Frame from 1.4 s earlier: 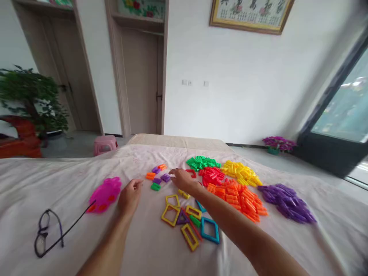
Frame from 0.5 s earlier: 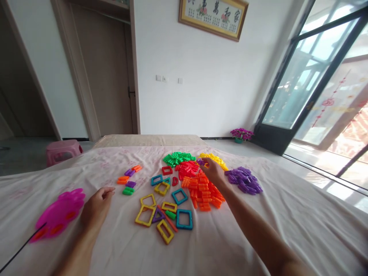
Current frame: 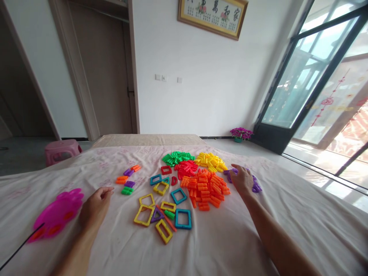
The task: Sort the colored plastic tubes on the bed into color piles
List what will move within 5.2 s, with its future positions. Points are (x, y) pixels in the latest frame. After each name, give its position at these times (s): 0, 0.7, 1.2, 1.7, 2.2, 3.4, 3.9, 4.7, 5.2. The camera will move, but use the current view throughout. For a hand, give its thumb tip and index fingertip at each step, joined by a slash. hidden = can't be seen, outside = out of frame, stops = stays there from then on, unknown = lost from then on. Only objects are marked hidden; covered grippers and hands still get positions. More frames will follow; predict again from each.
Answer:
purple tube piece: (129, 184) (129, 184) (136, 184) (209, 165) hidden hidden hidden hidden hidden
purple tube piece: (128, 172) (128, 172) (128, 172) (128, 172) (128, 172) (139, 170) (225, 165) hidden hidden
right hand: (232, 170)/(233, 165) (137, 186)/(126, 184) (141, 186)/(136, 184) (209, 166)/(207, 164) (227, 166)/(223, 161) (140, 175)/(137, 170) (223, 167)/(222, 162) (190, 166)/(184, 163) (137, 177)/(134, 171)

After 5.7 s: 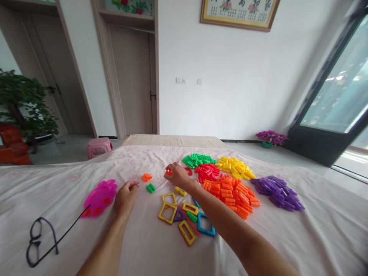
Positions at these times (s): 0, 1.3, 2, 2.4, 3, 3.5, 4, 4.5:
orange tube piece: (147, 177) (147, 177) (147, 177) (147, 177) (146, 188) (225, 176) hidden hidden
green tube piece: (151, 188) (148, 191) (191, 161) hidden hidden hidden hidden hidden
left hand: (136, 185)/(138, 184) (132, 185)/(133, 182) (133, 185)/(135, 182) (132, 185)/(134, 182) (132, 185)/(134, 181) (134, 186)/(135, 184) (139, 193)/(141, 187) (165, 210)/(160, 210)
right hand: (167, 176)/(168, 170) (149, 195)/(148, 191) (193, 165)/(190, 160) (171, 174)/(167, 168) (149, 191)/(144, 185) (228, 179)/(220, 170) (243, 185)/(235, 170) (197, 206)/(188, 204)

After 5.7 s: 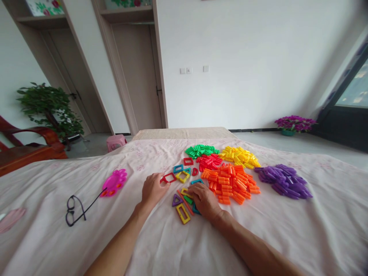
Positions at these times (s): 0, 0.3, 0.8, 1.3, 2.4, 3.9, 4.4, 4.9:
yellow and red square tile: (168, 179) (172, 177) (165, 171) (164, 181) (162, 191) (187, 159) stops
yellow and red square tile: hidden hidden (167, 187) (166, 185) (163, 193) (187, 162) hidden hidden
yellow square tile: (182, 176) (182, 176) (182, 176) (182, 176) (182, 176) (182, 176) (177, 176) (161, 180)
teal triangle tile: (188, 171) (188, 171) (188, 171) (188, 171) (188, 171) (188, 171) (183, 170) (172, 174)
left hand: (166, 182)/(164, 175) (174, 182)/(167, 176) (168, 173)/(163, 168) (166, 185)/(161, 180) (151, 176)/(150, 171) (153, 176)/(154, 173) (153, 177)/(155, 175) (156, 178)/(159, 175)
right hand: (192, 192)/(186, 194) (194, 194)/(186, 194) (194, 194)/(186, 195) (194, 193)/(186, 195) (165, 197)/(159, 182) (192, 166)/(186, 161) (189, 177)/(186, 177) (202, 188)/(194, 180)

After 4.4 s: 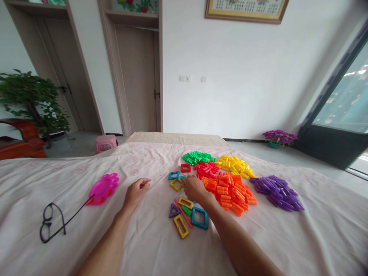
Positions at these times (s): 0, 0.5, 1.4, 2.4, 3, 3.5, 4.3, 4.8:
blue square tile: (197, 194) (197, 194) (189, 181) (178, 183) (177, 179) (177, 186) stops
light and dark blue square tile: (174, 176) (174, 176) (162, 174) (176, 181) (168, 178) (168, 178) (166, 179) (166, 182)
yellow square tile: (177, 184) (168, 190) (168, 190) (168, 190) (168, 190) (168, 190) (168, 190) hidden
teal triangle tile: (182, 178) (173, 182) stops
left hand: (148, 183)/(150, 181) (152, 185)/(154, 182) (164, 184)/(168, 181) (175, 181)/(178, 180) (168, 178)/(169, 175) unknown
right hand: (186, 185)/(183, 185) (200, 198)/(191, 188) (188, 178)/(188, 178) (178, 177)/(177, 177) (175, 185)/(174, 170) (184, 179)/(181, 177) (166, 189)/(166, 171) (166, 192)/(164, 175)

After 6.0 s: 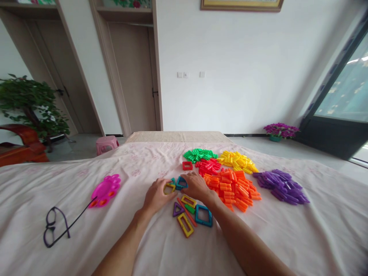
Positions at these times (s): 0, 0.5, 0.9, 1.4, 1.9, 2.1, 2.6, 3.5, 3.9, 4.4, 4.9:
blue square tile: (204, 215) (204, 215) (203, 216) (198, 191) (179, 180) stops
yellow square tile: (169, 189) (168, 189) (157, 185) stops
teal triangle tile: (173, 182) (172, 182) (159, 180) stops
left hand: (174, 192)/(172, 182) (168, 192)/(170, 186) (158, 186)/(156, 182) stops
right hand: (184, 189)/(181, 178) (187, 189)/(185, 173) (201, 220)/(191, 194) (202, 198)/(192, 174) (182, 190)/(176, 171) (180, 189)/(174, 171) (189, 172)/(183, 157) (190, 178)/(185, 172) (192, 175)/(192, 173) (191, 176)/(190, 177) (192, 177)/(186, 177)

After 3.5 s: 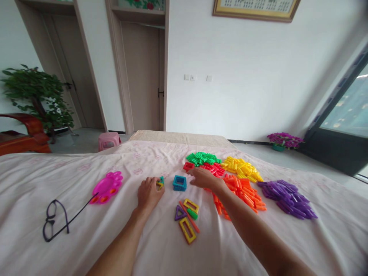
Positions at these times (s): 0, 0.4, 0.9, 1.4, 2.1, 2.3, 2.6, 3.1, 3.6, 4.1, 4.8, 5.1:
yellow and red rectangular tile: (191, 205) (191, 205) (191, 205) (191, 205) (190, 204) (192, 196) (192, 190) (195, 192) stops
yellow and red rectangular tile: (187, 230) (187, 230) (187, 230) (187, 230) (187, 230) (187, 230) (187, 230) (187, 230) (183, 228) (189, 225) (197, 221) (192, 222)
thin orange stick: (190, 217) (190, 217) (190, 217) (190, 217) (190, 217) (190, 217) (190, 217) (190, 217) (190, 217) (183, 205) (186, 207) (186, 207)
left hand: (160, 187)/(159, 181) (160, 187)/(159, 181) (160, 187)/(159, 181) (160, 187)/(159, 180) (160, 188)/(161, 180) (161, 188)/(161, 179) (161, 188)/(161, 179) (163, 185)/(160, 177) (148, 177)/(147, 174) (148, 180)/(149, 175) stops
right hand: (193, 181)/(188, 175) (195, 179)/(195, 177) (194, 180)/(193, 180) (195, 181)/(189, 180) (195, 206)/(194, 201) (196, 196)/(195, 193) (194, 193)/(194, 189) (198, 194)/(197, 192) (185, 230)/(181, 219) (190, 223)/(183, 217) (199, 215)/(199, 210) (196, 231)/(192, 211)

